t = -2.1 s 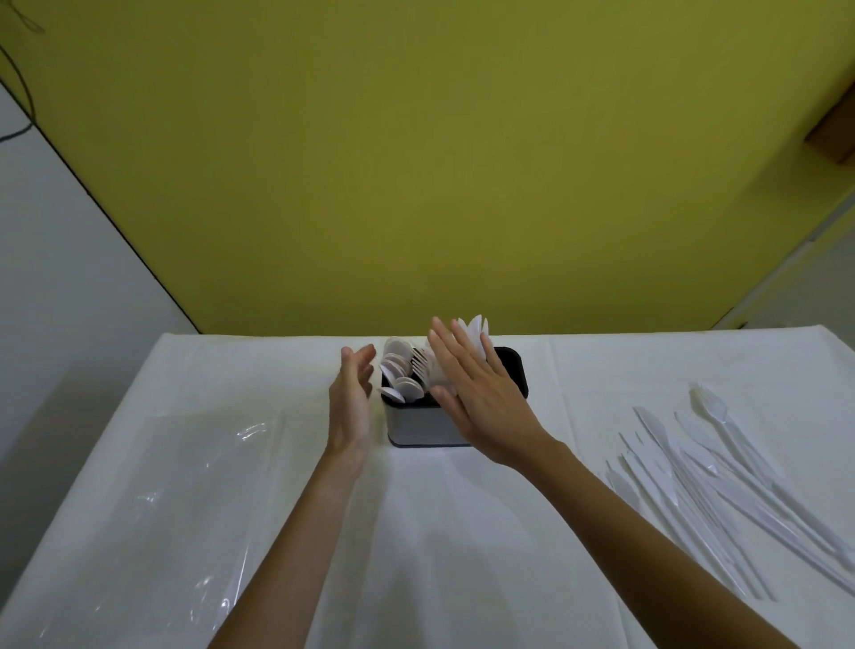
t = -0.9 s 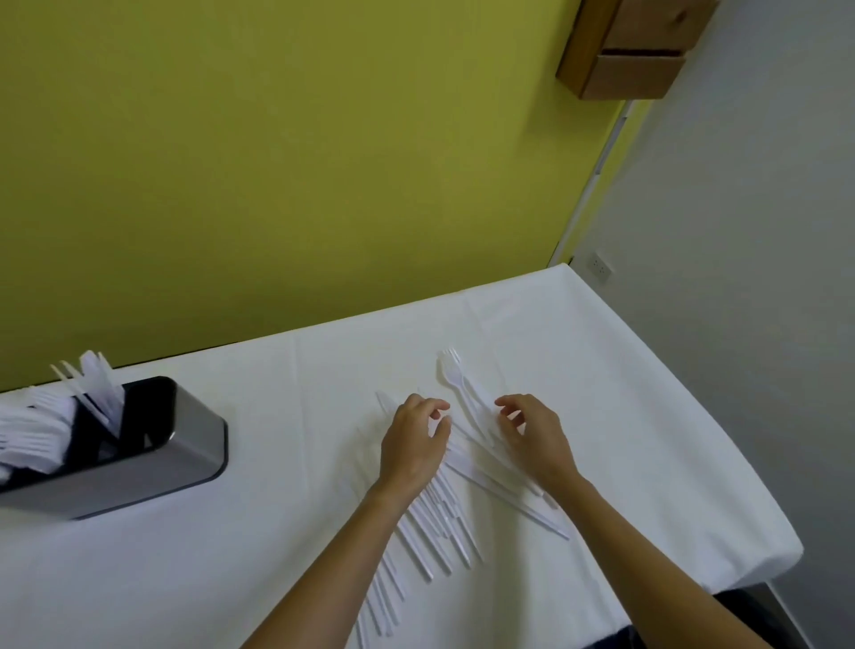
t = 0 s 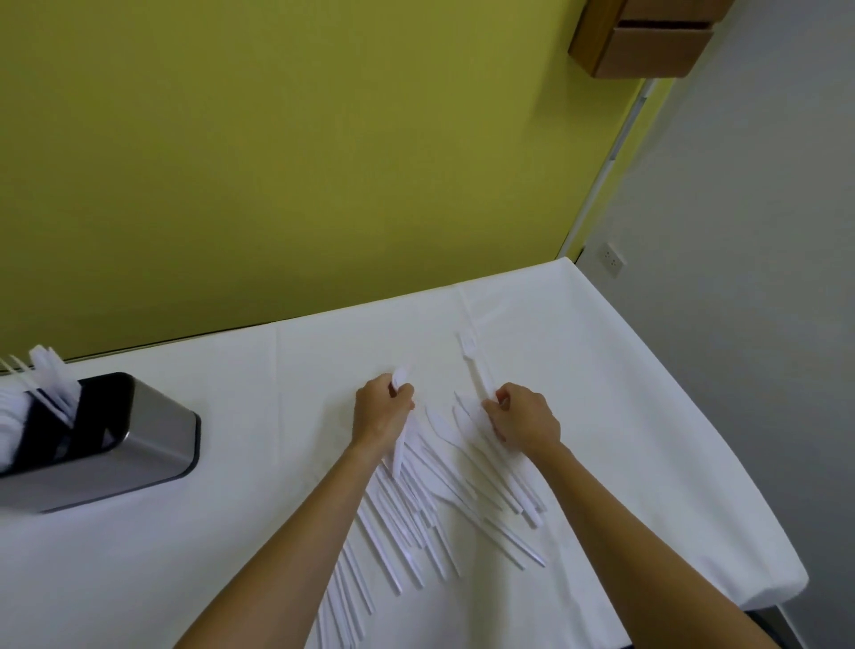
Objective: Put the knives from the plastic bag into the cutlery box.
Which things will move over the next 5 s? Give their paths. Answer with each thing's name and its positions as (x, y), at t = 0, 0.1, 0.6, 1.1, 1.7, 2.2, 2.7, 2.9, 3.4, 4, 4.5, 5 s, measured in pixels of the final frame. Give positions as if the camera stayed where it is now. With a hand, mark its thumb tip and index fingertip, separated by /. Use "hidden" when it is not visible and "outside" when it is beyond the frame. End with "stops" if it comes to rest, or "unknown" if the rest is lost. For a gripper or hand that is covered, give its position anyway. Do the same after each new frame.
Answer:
bunch of white plastic forks: (481, 377) (485, 378) (369, 428) (375, 450) (337, 442) (179, 462) (29, 408) (23, 386) (24, 428) outside outside outside
left hand: (401, 390)/(405, 406) (388, 386)/(397, 398) (352, 390)/(359, 392) (362, 416)/(361, 412) (323, 425)/(319, 407) (155, 443)/(146, 415) outside outside outside outside outside (16, 408)/(79, 355)
right hand: (492, 402)/(498, 411) (502, 404)/(506, 412) (518, 411)/(504, 422) (403, 470)/(376, 466) (355, 452)/(329, 488) (145, 496)/(199, 505) outside outside outside outside outside (270, 490)/(294, 435)

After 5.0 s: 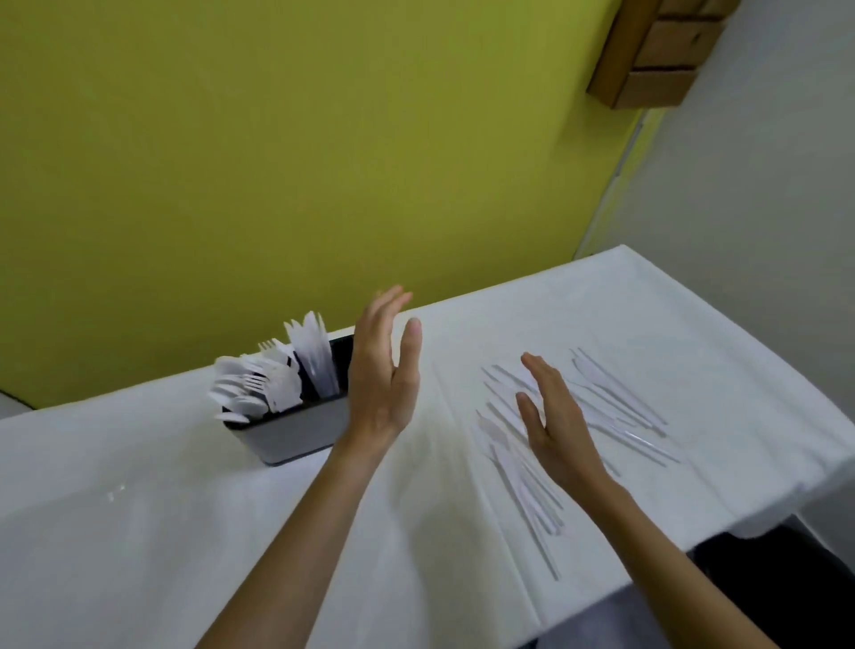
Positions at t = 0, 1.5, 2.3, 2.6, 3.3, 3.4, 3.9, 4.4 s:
bunch of white plastic knives: (615, 388) (615, 375) (603, 386) (573, 409) (554, 414) (558, 413) (574, 410) (566, 403)
left hand: (411, 318)/(412, 294) (485, 419)/(482, 418) (482, 382)/(497, 385) (496, 363)/(522, 369) (538, 370)/(529, 372) (540, 367)/(530, 371) (555, 352)/(547, 359) (550, 353)/(534, 336)
right hand: (519, 395)/(522, 358) (621, 385)/(627, 388) (597, 387)/(603, 399) (566, 405)/(558, 421) (565, 410)/(550, 425) (567, 413)/(558, 428) (572, 420)/(584, 422) (561, 413)/(554, 403)

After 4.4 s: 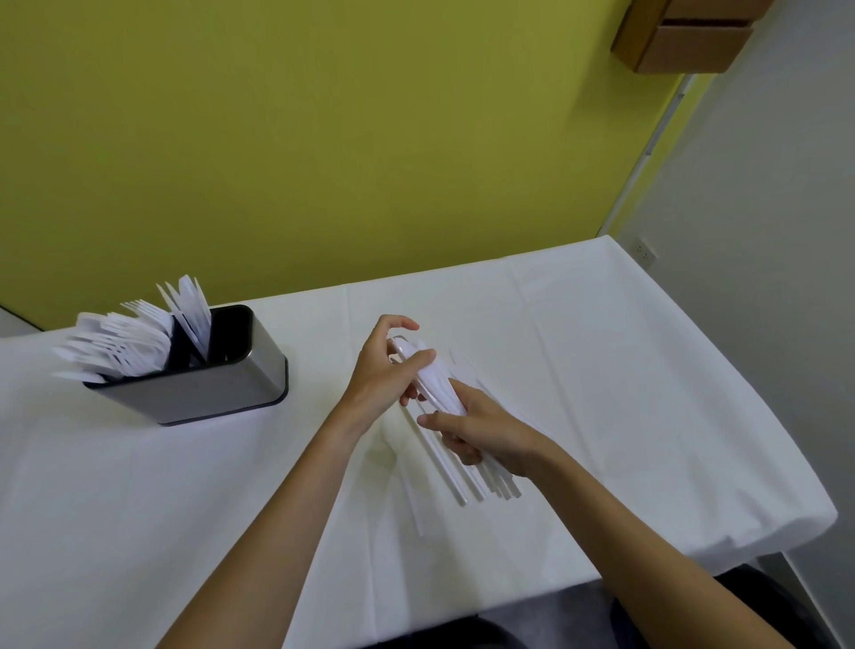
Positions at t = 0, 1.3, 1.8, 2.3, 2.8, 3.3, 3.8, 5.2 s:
bunch of white plastic knives: (448, 405) (459, 379) (485, 379) (469, 381) (400, 342) (241, 287) (188, 317) (185, 321)
left hand: (430, 349)/(419, 328) (443, 326)/(443, 334) (361, 367)/(406, 353) (337, 361)/(397, 339) (231, 418)/(276, 394) outside/(54, 394) (27, 372)/(96, 350) (311, 275)/(321, 264)
right hand: (420, 418)/(420, 405) (439, 376)/(468, 390) (488, 327)/(495, 357) (459, 354)/(455, 380) (378, 326)/(379, 350) (199, 283)/(207, 310) (163, 336)/(193, 330) (450, 343)/(460, 310)

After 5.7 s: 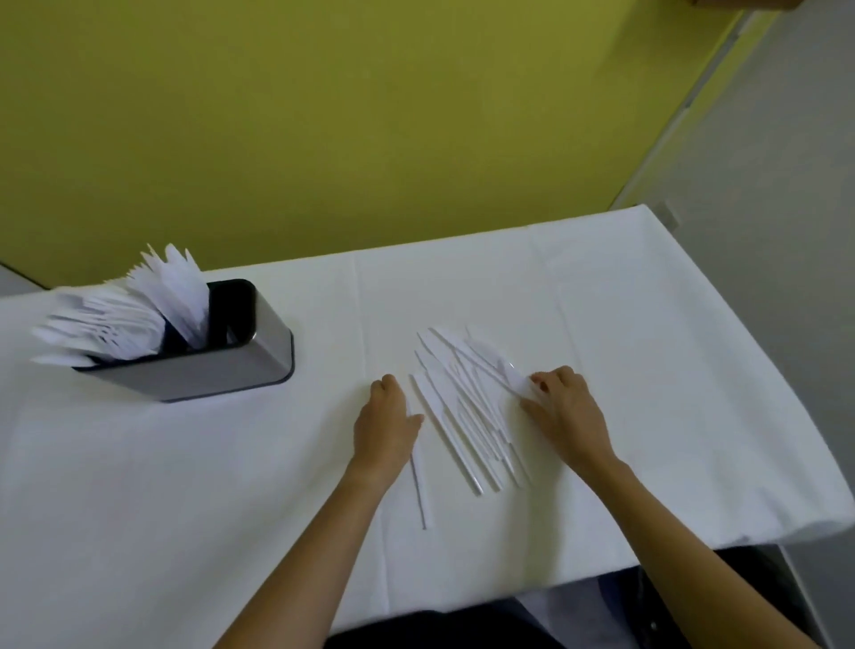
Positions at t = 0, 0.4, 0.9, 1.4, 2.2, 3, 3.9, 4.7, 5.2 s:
bunch of white plastic knives: (514, 383) (523, 380) (545, 386) (527, 392) (561, 402) (504, 398) (504, 401) (497, 389) (504, 407)
left hand: (419, 410)/(397, 394) (396, 403)/(392, 401) (452, 362)/(449, 354) (484, 343)/(475, 337) (437, 411)/(421, 402) (491, 367)/(471, 356) (503, 343)/(485, 339) (485, 318)/(479, 319) (503, 327)/(491, 339)
right hand: (526, 399)/(533, 382) (536, 387)/(538, 391) (539, 378)/(543, 397) (522, 379)/(501, 397) (557, 400)/(549, 414) (500, 401)/(482, 404) (477, 410)/(465, 401) (465, 390)/(484, 408) (469, 403)/(491, 425)

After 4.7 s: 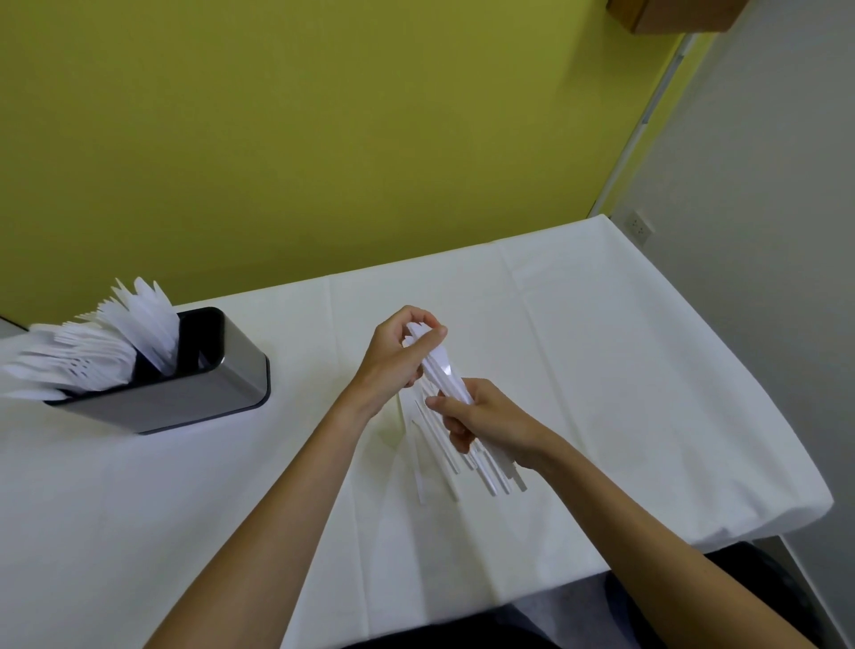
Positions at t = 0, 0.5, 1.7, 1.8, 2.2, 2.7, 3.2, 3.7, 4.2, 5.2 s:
bunch of white plastic knives: (456, 395) (463, 410) (486, 383) (472, 393) (470, 413) (460, 403) (370, 380) (208, 290) (199, 314) (135, 334)
left hand: (443, 328)/(439, 329) (460, 335)/(450, 348) (373, 360)/(435, 345) (387, 333)/(439, 328) (440, 303)/(470, 323) (463, 340)/(460, 330) (361, 316)/(359, 296) outside outside/(53, 341) (5, 358)/(79, 344)
right hand: (427, 399)/(446, 414) (431, 411)/(453, 431) (454, 377)/(454, 401) (441, 391)/(447, 417) (437, 422)/(451, 437) (421, 413)/(433, 430) (341, 383)/(353, 414) (163, 288)/(171, 328) (153, 327)/(181, 355) (104, 325)/(92, 281)

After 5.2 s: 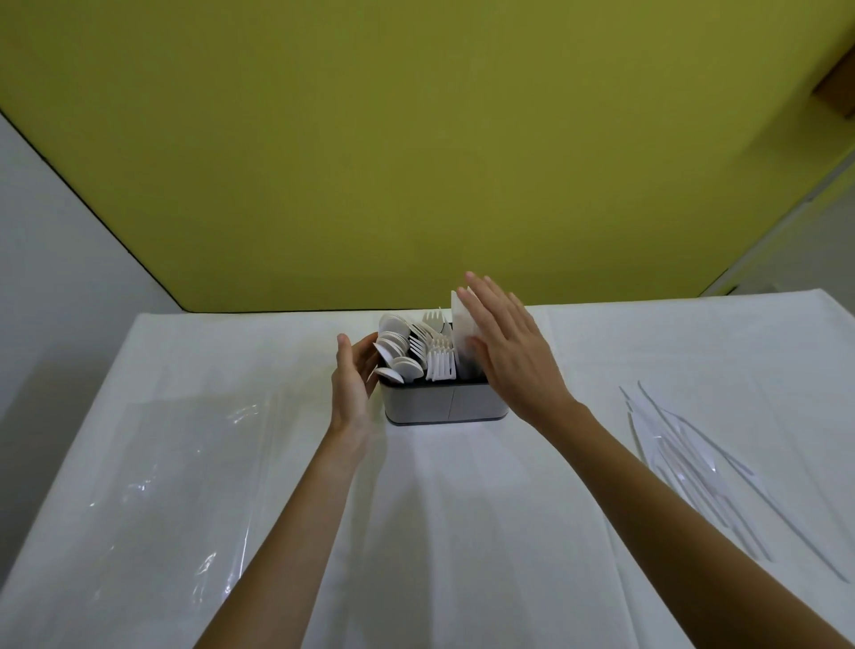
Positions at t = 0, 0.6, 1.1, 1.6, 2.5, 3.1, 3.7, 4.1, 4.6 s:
bunch of white plastic knives: (695, 468) (695, 468) (695, 468) (695, 468) (701, 456) (762, 444) (770, 459) (761, 459) (739, 458)
left hand: (347, 337)/(385, 334) (343, 290)/(366, 283) (650, 297)/(651, 276) (688, 476)/(630, 444) (642, 421)/(613, 426) (628, 418)/(622, 426) (642, 423)/(639, 441) (655, 393)/(667, 412) (704, 409)/(691, 415)
right hand: (470, 325)/(464, 285) (495, 329)/(493, 276) (730, 391)/(734, 353) (775, 518)/(779, 498) (732, 418)/(727, 405) (763, 462)/(761, 470) (753, 466)/(776, 489) (738, 446)/(714, 459) (727, 446)/(704, 465)

